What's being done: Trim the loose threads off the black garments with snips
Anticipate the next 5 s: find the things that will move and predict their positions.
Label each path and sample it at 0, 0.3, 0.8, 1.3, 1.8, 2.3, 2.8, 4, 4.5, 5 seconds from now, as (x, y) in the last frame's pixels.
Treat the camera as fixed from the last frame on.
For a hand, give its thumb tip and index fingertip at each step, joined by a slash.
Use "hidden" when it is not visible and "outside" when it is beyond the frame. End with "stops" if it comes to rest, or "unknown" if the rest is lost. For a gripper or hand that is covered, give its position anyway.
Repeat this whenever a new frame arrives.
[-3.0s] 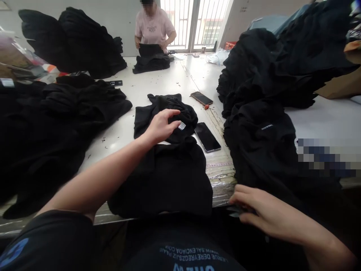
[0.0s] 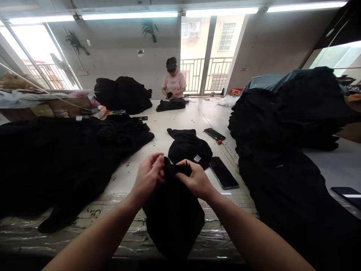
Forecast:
black hood garment with white logo: (173, 207) (178, 213) (177, 215) (169, 185) (172, 194) (171, 196) (173, 196) (174, 195) (158, 199) (158, 176)
small black thread snips: hidden hidden (183, 185) (188, 193) (193, 201) (198, 207) (188, 207) (191, 209) (202, 186) (216, 159)
left hand: (164, 157)/(164, 153) (171, 188)/(171, 183) (178, 189)/(177, 187) (168, 157)/(161, 151) (166, 199)/(167, 199) (184, 202)/(184, 209) (183, 203)/(182, 211) (178, 203)/(180, 218) (137, 178)/(136, 176) (129, 153)/(127, 157)
right hand: (175, 174)/(176, 168) (182, 183)/(181, 173) (190, 186)/(185, 184) (186, 174)/(185, 169) (202, 187)/(202, 185) (198, 208)/(196, 207) (192, 213)/(191, 208) (197, 211)/(193, 208) (182, 161)/(183, 162) (202, 158)/(204, 160)

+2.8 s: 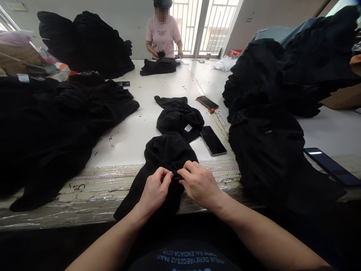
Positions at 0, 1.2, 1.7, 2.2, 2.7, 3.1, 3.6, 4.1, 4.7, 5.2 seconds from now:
black hood garment with white logo: (164, 166) (164, 165) (146, 170) (138, 149) (154, 155) (150, 156) (153, 163) (153, 163) (152, 164) (147, 160)
small black thread snips: (178, 175) (181, 176) (194, 155) (212, 124) (200, 141) (178, 165) (173, 174) (174, 174) (182, 152) (201, 136)
left hand: (172, 172)/(172, 179) (167, 173)/(169, 186) (117, 152)/(116, 150) (96, 122)/(97, 128) (138, 174)/(141, 173) (167, 167)/(167, 171) (170, 177)/(170, 173) (171, 177)/(171, 174) (164, 175)/(167, 172) (101, 145)/(99, 146)
right hand: (182, 180)/(180, 176) (186, 178)/(183, 175) (171, 131)/(172, 132) (195, 124)/(197, 127) (196, 143)/(192, 143) (178, 169)/(176, 165) (178, 177)/(173, 171) (179, 175)/(175, 171) (174, 157)/(174, 148) (192, 132)/(188, 134)

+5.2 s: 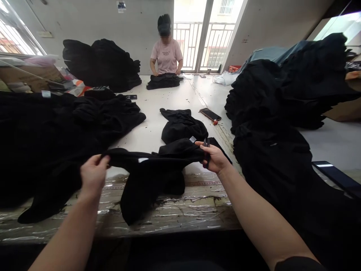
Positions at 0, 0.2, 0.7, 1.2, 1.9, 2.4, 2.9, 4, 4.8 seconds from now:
black hood garment with white logo: (153, 172) (151, 169) (171, 180) (164, 151) (177, 160) (181, 163) (180, 171) (177, 169) (180, 172)
small black thread snips: (206, 148) (202, 159) (201, 158) (218, 145) hidden hidden (208, 181) (176, 186) (180, 196)
left hand: (110, 156)/(109, 156) (100, 155)/(101, 154) (160, 170)/(159, 155) unknown
right hand: (198, 144)/(194, 146) (194, 162)/(196, 161) (196, 155)/(193, 163) (201, 148)/(203, 153) (189, 173)/(188, 171) (193, 189)/(191, 185) (203, 187)/(201, 178) (176, 193)/(174, 188) (186, 200)/(180, 196)

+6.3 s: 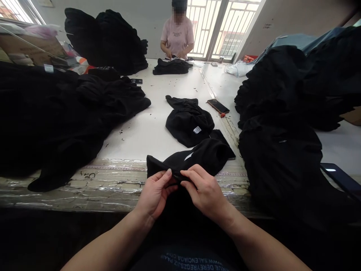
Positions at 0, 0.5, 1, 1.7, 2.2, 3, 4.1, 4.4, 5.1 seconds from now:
black hood garment with white logo: (186, 166) (187, 164) (186, 165) (181, 174) (186, 187) (185, 183) (187, 178) (183, 178) (170, 144)
small black thread snips: (179, 177) (181, 177) (179, 178) (192, 173) (191, 173) (193, 170) (225, 140) (232, 133) (228, 124)
right hand: (185, 180)/(178, 174) (186, 179)/(180, 172) (184, 179)/(178, 177) (180, 182)/(182, 179) (185, 183)/(183, 181) (188, 181)/(185, 176) (200, 170)/(195, 169) (222, 137)/(226, 131) (217, 129)/(218, 122)

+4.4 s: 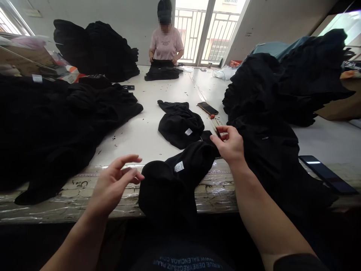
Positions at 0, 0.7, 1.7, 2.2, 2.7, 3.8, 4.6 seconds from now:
black hood garment with white logo: (175, 179) (162, 147) (161, 155) (160, 158) (161, 162) (163, 161) (161, 165)
small black thread snips: (218, 133) (213, 125) (170, 187) (174, 186) (177, 185) (181, 186) (180, 190)
left hand: (140, 170)/(143, 164) (167, 197)/(176, 195) (145, 180)/(145, 179) (135, 171)/(144, 175) (143, 174)/(144, 180) (145, 175)/(150, 168) (147, 175)/(150, 163)
right hand: (209, 137)/(212, 131) (204, 130)/(204, 123) (167, 192)/(167, 189) (163, 193)/(162, 193) (175, 194)/(171, 183) (179, 185)/(175, 187) (182, 190)/(177, 192)

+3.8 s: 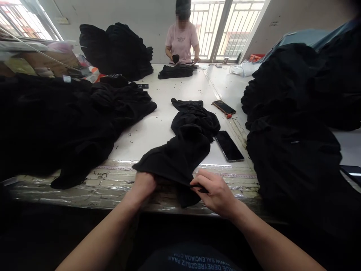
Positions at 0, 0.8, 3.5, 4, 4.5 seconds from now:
black hood garment with white logo: (178, 160) (175, 163) (147, 147) (201, 167) (197, 170)
small black thread snips: (197, 187) (195, 191) (267, 158) hidden hidden
right hand: (195, 186)/(191, 188) (197, 191)/(192, 192) (250, 150)/(248, 152) (243, 146)/(243, 146) (219, 183)/(213, 174)

